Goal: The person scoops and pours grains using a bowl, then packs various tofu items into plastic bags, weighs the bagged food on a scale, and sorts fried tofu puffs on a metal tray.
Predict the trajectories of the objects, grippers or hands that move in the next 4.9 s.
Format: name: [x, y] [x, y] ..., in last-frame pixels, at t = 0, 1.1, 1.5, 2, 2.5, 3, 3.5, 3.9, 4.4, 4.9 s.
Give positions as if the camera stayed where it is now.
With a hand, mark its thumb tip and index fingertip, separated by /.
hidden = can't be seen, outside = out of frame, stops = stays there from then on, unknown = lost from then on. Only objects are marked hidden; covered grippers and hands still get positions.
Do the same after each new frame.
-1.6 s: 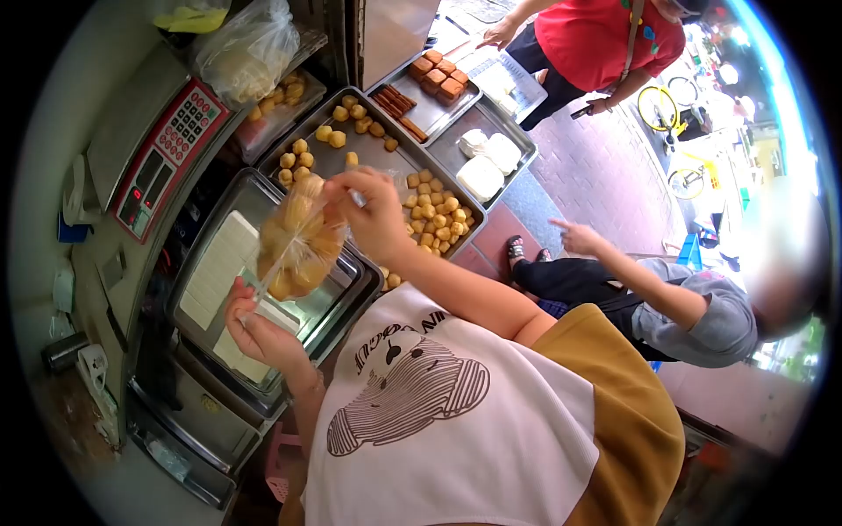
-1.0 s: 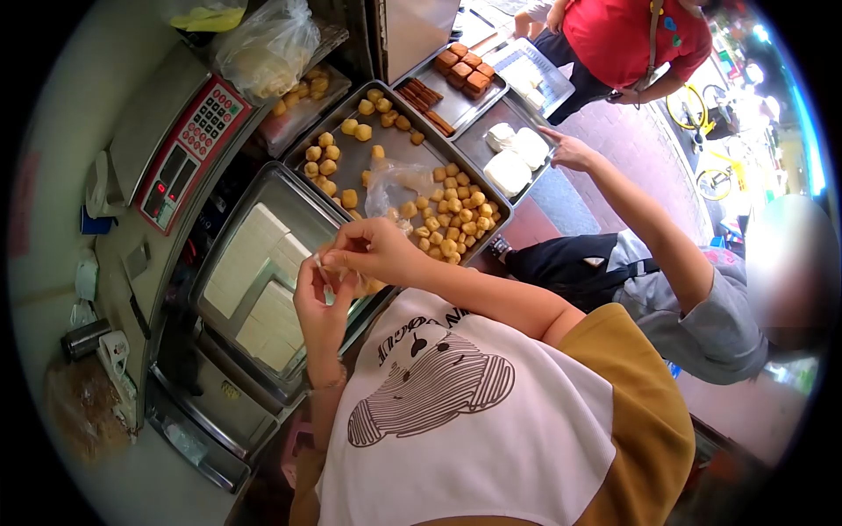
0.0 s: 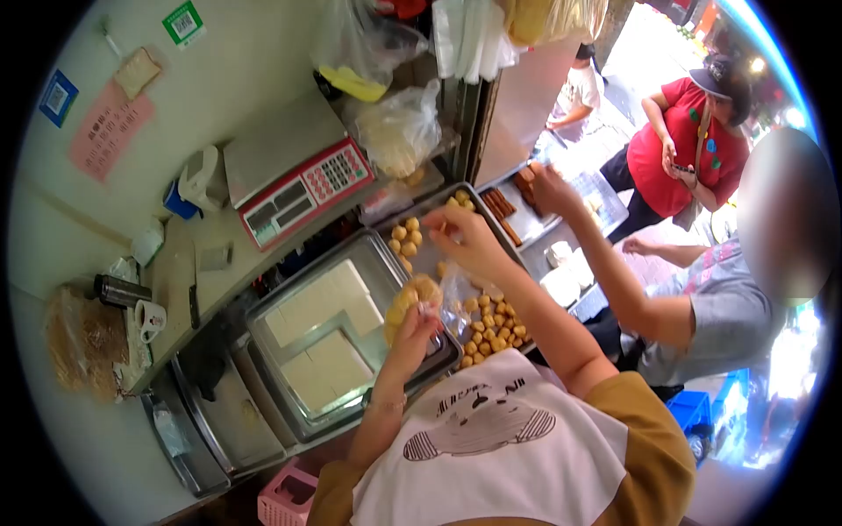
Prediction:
clear bag of fried tofu puffs: [412, 304] [442, 353] [471, 310] [535, 297] [570, 282] [564, 281] stops
left hand: [435, 320]/[437, 307] [427, 350]/[434, 356] [447, 331]/[453, 325] outside [550, 515]/[615, 466] [690, 365]/[730, 296] [477, 81]/[469, 65] unknown
right hand: [435, 240]/[427, 225] [446, 344]/[449, 339] [469, 332]/[476, 335] [556, 292]/[553, 296] [578, 273]/[575, 271] [580, 274]/[576, 276] [559, 280]/[566, 283] [552, 329]/[566, 332] [562, 346]/[576, 340] [547, 356]/[560, 350]

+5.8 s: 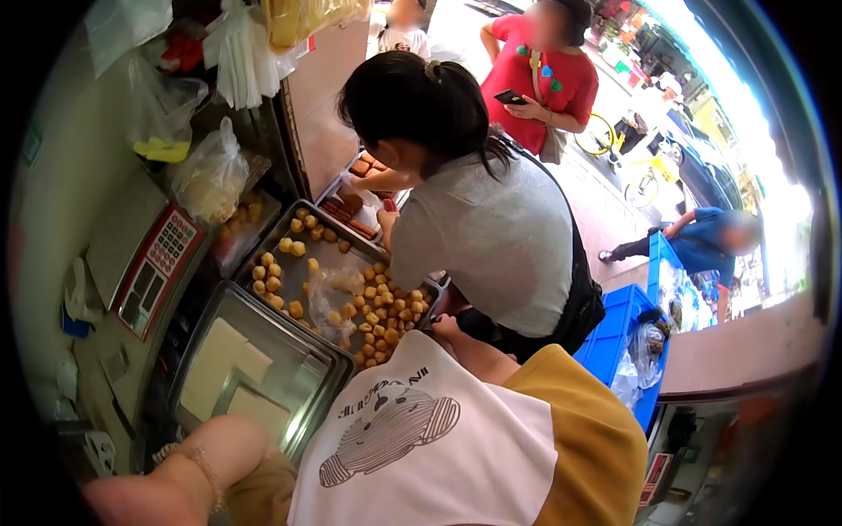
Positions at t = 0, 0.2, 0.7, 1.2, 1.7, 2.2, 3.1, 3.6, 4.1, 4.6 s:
clear bag of brown tofu strips: hidden hidden [125, 236] [125, 236] [125, 236] [125, 236] [125, 236] [125, 236] [124, 223] [200, 304]
right hand: [430, 322]/[436, 316] [426, 325]/[431, 321] [424, 328]/[428, 327] [396, 314]/[398, 310] [384, 324]/[384, 320] [402, 351]/[402, 346] [414, 374]/[415, 368] [373, 329]/[379, 328] [132, 207]/[145, 168] [190, 270]/[197, 277]

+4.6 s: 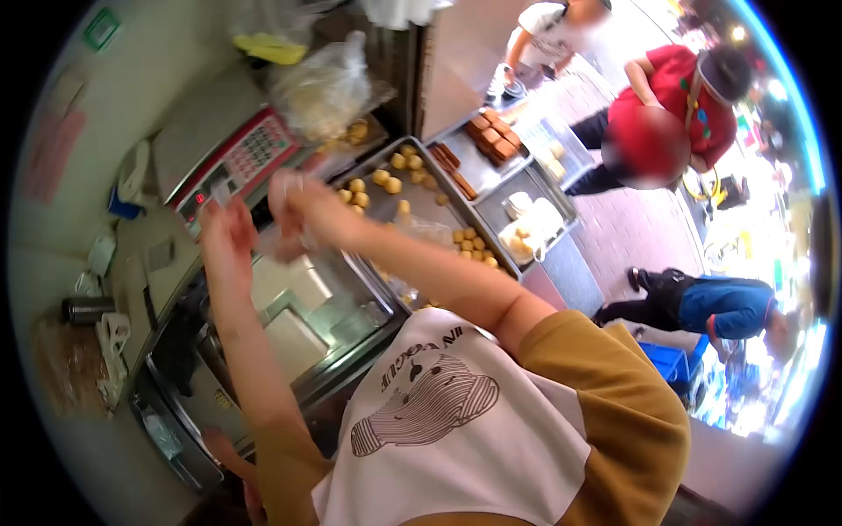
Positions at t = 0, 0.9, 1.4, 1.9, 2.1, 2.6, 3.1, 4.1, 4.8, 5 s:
clear bag of brown tofu strips: [280, 239] [498, 311] [487, 343] [554, 333] [597, 326] [657, 309] [657, 280] [609, 215] [636, 226] [634, 226]
left hand: [224, 201]/[223, 200] [440, 326]/[445, 312] [443, 370]/[453, 351] [524, 386]/[513, 390] [591, 375]/[571, 373] [661, 306]/[655, 313] [661, 261]/[659, 271] [606, 216]/[606, 209] [625, 229]/[622, 222] [626, 229]/[622, 226]
right hand: [280, 202]/[286, 212] [475, 345]/[463, 334] [472, 402]/[472, 395] [527, 368]/[536, 363] [573, 356]/[582, 354] [649, 322]/[652, 312] [656, 271]/[653, 267] [617, 175]/[608, 170] [646, 212]/[643, 215] [652, 221]/[649, 223]

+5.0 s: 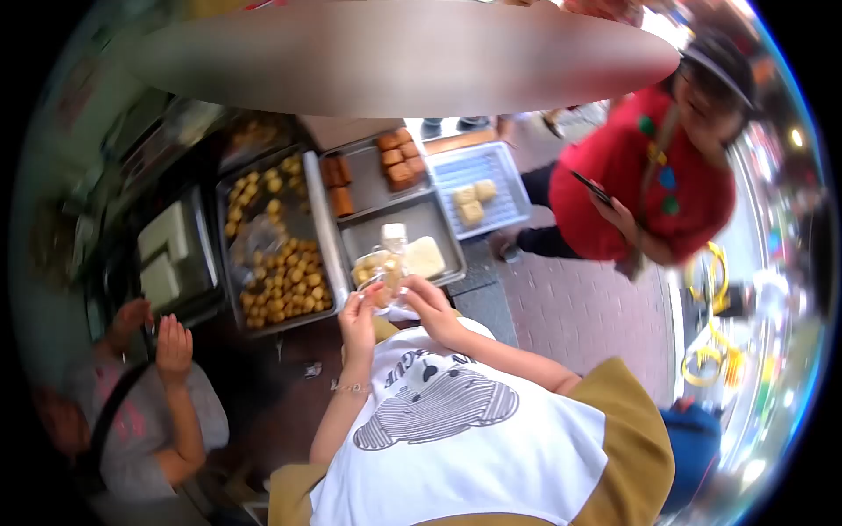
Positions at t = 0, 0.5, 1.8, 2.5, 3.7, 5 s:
clear bag of brown tofu strips: [388, 292] [434, 286] [415, 267] [442, 262] [422, 299] [383, 279]
left hand: [369, 291]/[378, 286] [415, 271]/[426, 272] [406, 274]/[401, 272] [429, 257]/[430, 251] [422, 303]/[418, 303] [369, 271]/[370, 269]
right hand: [403, 294]/[395, 296] [450, 288]/[443, 291] [428, 263]/[432, 253] [440, 246]/[443, 238] [424, 291]/[420, 279] [383, 283]/[377, 276]

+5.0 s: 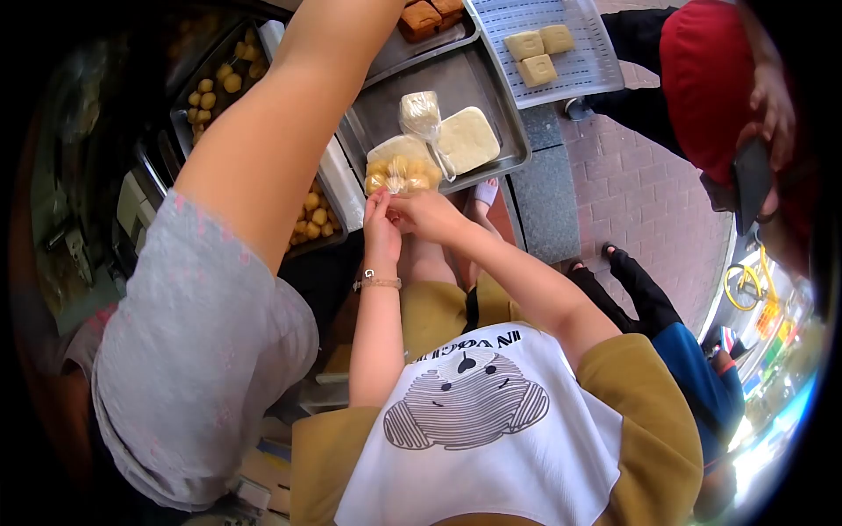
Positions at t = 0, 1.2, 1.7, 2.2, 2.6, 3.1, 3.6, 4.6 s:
clear bag of fried tofu puffs: [401, 175] [385, 191] [370, 213] [460, 372] [490, 365] [386, 393] [662, 331] [564, 307]
clear bag of brown tofu strips: [403, 205] [402, 218] [378, 250] [406, 331] [419, 339] [385, 359] hidden hidden
small bag of white tofu: [420, 113] [420, 113] [402, 156] [494, 245] [515, 283] [499, 316] [577, 288] [556, 284]
left hand: [379, 193]/[382, 188] [365, 218]/[365, 208] [356, 254]/[357, 220] [463, 330]/[461, 283] [495, 337]/[495, 309] [497, 394]/[487, 376] [588, 326]/[591, 325] [535, 330]/[541, 316]
right hand: [402, 217]/[392, 206] [458, 175]/[454, 171] [420, 162]/[421, 167] [465, 330]/[461, 310] [510, 382]/[527, 370] [491, 369]/[446, 359] [624, 347]/[631, 332] [582, 322]/[596, 319]

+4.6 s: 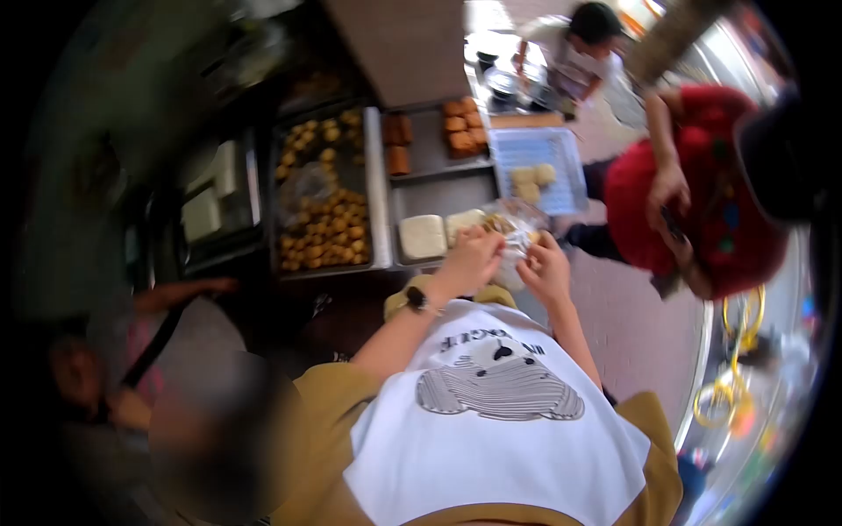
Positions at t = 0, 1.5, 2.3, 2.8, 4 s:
clear bag of fried tofu puffs: [510, 229] [382, 176] [432, 171] [454, 185] [444, 180]
small bag of white tofu: [513, 270] [387, 210] [414, 188] [429, 195] [419, 189]
left hand: [499, 258]/[501, 249] outside outside outside [173, 102]/[177, 100]
right hand: [524, 261]/[532, 261] [387, 189]/[392, 187] [417, 187]/[428, 179] [440, 199]/[455, 195] [436, 190]/[466, 184]

